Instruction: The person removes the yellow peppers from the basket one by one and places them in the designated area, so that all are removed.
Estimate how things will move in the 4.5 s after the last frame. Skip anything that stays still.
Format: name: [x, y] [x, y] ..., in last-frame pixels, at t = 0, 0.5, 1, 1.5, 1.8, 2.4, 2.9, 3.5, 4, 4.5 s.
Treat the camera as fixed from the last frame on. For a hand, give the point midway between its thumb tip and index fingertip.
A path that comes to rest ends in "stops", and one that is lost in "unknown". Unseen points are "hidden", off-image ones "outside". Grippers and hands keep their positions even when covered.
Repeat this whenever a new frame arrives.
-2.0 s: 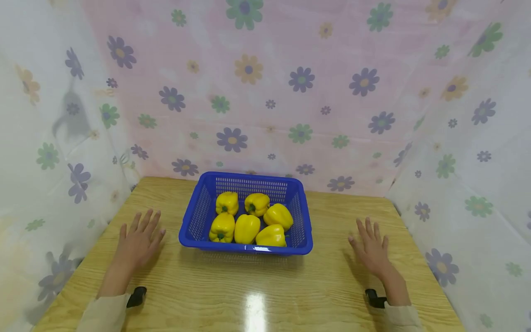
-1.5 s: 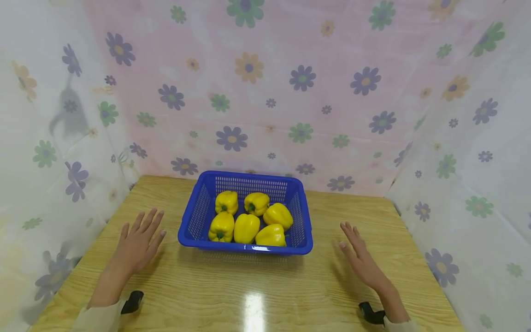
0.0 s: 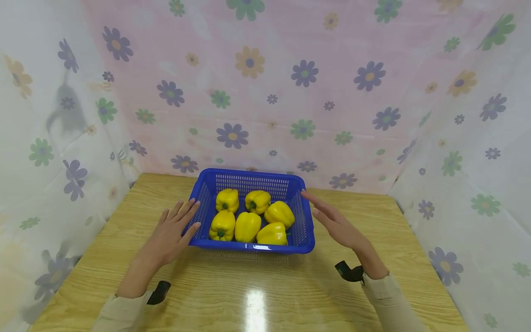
right hand: [313, 202] [298, 192] [291, 184] [283, 184] [279, 183] [269, 190] [268, 198] [267, 199] [264, 201] [264, 203]

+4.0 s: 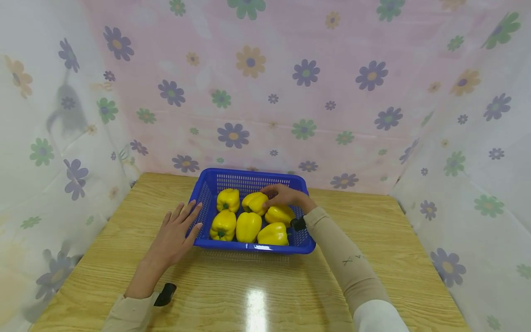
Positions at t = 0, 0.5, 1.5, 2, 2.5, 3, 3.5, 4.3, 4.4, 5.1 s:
right hand: [265, 201] [265, 203] [263, 199] [259, 200] [256, 202] [259, 205] [258, 204] [254, 202] [254, 201] [253, 197]

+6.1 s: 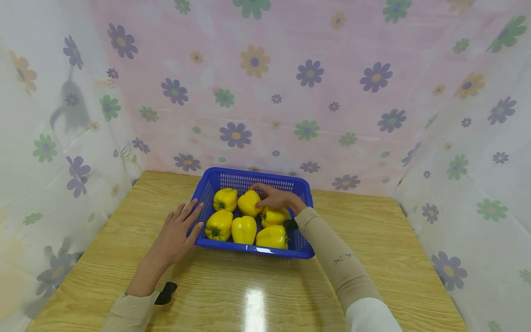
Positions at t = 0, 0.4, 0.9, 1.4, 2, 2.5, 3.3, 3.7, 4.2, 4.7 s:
yellow bell pepper: [250, 203] [249, 200] [251, 195] [253, 191] [257, 190] [261, 195] [269, 197] [275, 195] [287, 193] [298, 195]
right hand: [256, 200] [256, 197] [258, 191] [260, 187] [265, 185] [268, 190] [278, 193] [285, 191] [297, 189] [310, 190]

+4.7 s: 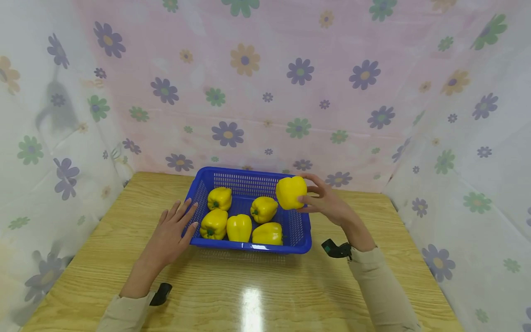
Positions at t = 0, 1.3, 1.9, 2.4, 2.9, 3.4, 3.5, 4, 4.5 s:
yellow bell pepper: [291, 193] [330, 195] [329, 200] [322, 201] stops
right hand: [302, 188] [341, 193] [341, 197] [334, 198] [328, 197] [329, 198] [329, 197] [333, 197] [326, 178]

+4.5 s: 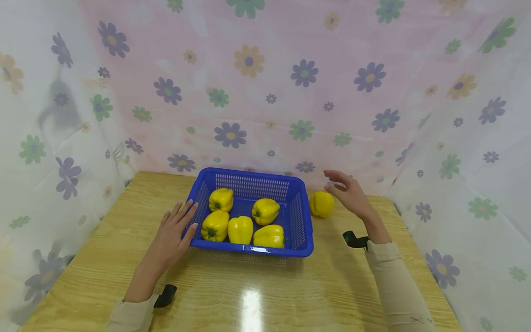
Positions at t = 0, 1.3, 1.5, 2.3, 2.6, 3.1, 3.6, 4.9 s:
yellow bell pepper: [265, 211] [265, 211] [265, 211] [261, 211] [259, 210] [259, 211] [258, 211] [262, 200]
right hand: [329, 181] [271, 205] [270, 207] [266, 208] [265, 204] [262, 206] [260, 206] [266, 193]

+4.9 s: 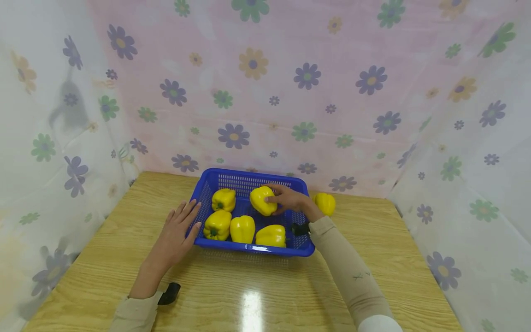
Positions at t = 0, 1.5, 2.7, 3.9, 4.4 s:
yellow bell pepper: [264, 200] [270, 191] [307, 190] [360, 210] [352, 212]
right hand: [268, 194] [280, 185] [319, 184] [371, 207] [365, 208]

